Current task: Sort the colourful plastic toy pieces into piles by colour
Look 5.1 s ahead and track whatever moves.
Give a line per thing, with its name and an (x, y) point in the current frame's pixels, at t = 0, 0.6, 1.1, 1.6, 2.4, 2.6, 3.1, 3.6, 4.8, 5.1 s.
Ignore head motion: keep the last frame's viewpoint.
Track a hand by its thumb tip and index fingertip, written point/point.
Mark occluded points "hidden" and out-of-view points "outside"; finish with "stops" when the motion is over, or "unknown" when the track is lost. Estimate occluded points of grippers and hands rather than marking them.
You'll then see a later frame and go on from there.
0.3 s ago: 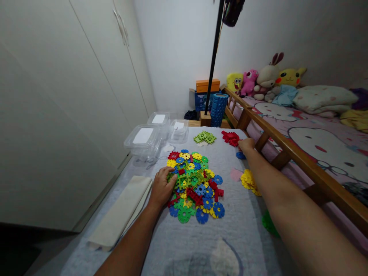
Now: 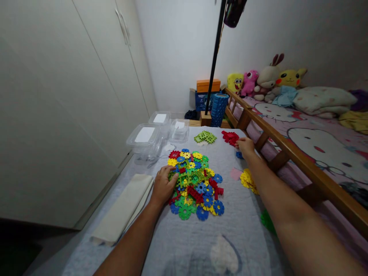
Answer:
lime green lattice piece: hidden (198, 174) (201, 174) (206, 170) (217, 147) (212, 143) (211, 141) (211, 140) hidden hidden
lime green frame piece: hidden hidden hidden hidden (202, 172) (202, 172) (202, 172) (202, 172) (209, 140) (208, 137)
right hand: (235, 142)/(235, 141) (211, 180)/(209, 173) (209, 181)/(205, 179) (211, 176)/(211, 175) (219, 148)/(221, 149) (214, 144)/(216, 144) (212, 144)/(213, 141) (213, 156)/(211, 153) (208, 145)/(211, 138) (205, 142)/(210, 134)

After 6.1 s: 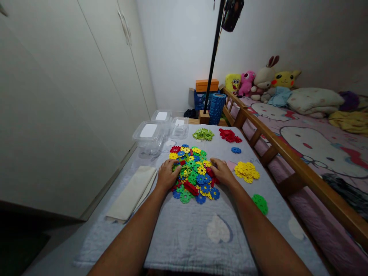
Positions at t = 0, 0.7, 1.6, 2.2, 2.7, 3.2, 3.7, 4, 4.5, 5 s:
yellow snowflake disc: (207, 164) (207, 162) (241, 164) (238, 165) hidden hidden hidden hidden hidden hidden
red plastic connector: (210, 172) (210, 172) (210, 172) (210, 172) (210, 172) (214, 170) (216, 167) (228, 147) (231, 141) (232, 136)
right hand: (211, 167)/(207, 160) (210, 164)/(207, 164) (245, 163)/(244, 162) (239, 162)/(237, 161) (212, 170)/(210, 170) (214, 168)/(213, 169) (216, 168)/(213, 167) (227, 149)/(225, 147) unknown

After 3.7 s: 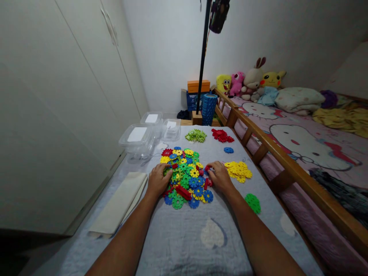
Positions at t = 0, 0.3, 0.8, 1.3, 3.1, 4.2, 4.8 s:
red plastic connector: (209, 169) (221, 148) (223, 142) (225, 137) hidden hidden hidden
right hand: (209, 170)/(206, 169) (220, 150)/(217, 148) unknown

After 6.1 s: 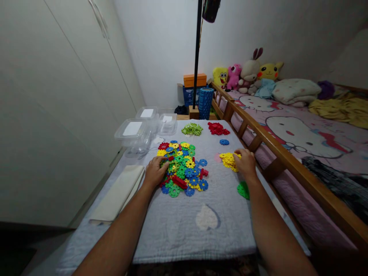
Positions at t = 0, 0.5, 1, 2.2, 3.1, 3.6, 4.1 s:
red cross-shaped connector: (204, 173) (206, 170) (208, 166) (215, 128) hidden hidden hidden
red plastic stick: (201, 176) (201, 176) (201, 176) (201, 176) (202, 171) (207, 152) (218, 128)
right hand: (235, 154)/(233, 154) (207, 175)/(202, 172) (210, 166)/(206, 165) (217, 129)/(214, 128) (206, 168)/(201, 168) (211, 154)/(210, 155) (218, 130)/(219, 130)

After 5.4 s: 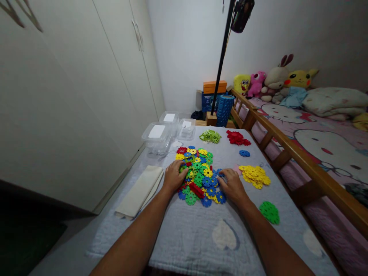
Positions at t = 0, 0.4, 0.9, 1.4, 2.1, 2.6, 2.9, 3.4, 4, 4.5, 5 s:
yellow snowflake disc: hidden hidden hidden hidden hidden (212, 176) (212, 176) (213, 176) (257, 165) (258, 170) hidden
left hand: (187, 168)/(186, 164) (187, 167)/(189, 164) (194, 151)/(191, 146) (201, 161)/(202, 159) (212, 160)/(214, 155) (206, 167)/(213, 167) (194, 169)/(199, 163) (188, 171)/(184, 162) (188, 168)/(185, 162) stops
right hand: (219, 177)/(217, 175) (220, 176)/(217, 176) (221, 175)/(219, 175) (221, 174)/(218, 175) (221, 174)/(218, 174) (222, 174)/(218, 174) (222, 175)/(216, 173) (213, 178)/(212, 173) (261, 164)/(260, 163) (264, 170)/(262, 168) (251, 166)/(247, 164)

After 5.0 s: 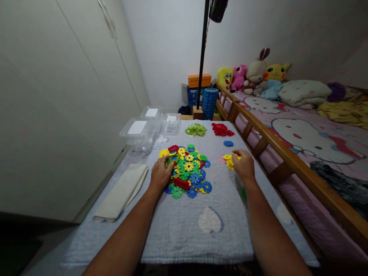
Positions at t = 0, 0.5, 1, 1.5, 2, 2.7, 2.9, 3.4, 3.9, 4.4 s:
red plastic stick: (202, 165) (202, 164) (213, 151) (224, 128) hidden hidden hidden hidden hidden hidden
yellow snowflake disc: hidden hidden hidden hidden hidden (190, 157) (190, 157) (206, 153) (233, 156) hidden
right hand: (233, 155)/(230, 153) (205, 168)/(199, 164) (216, 154)/(215, 153) (222, 129)/(223, 128) (220, 127)/(221, 126) (195, 164)/(192, 157) (192, 163)/(188, 158) (204, 153)/(201, 154) (234, 158)/(232, 159) (224, 157)/(222, 157)

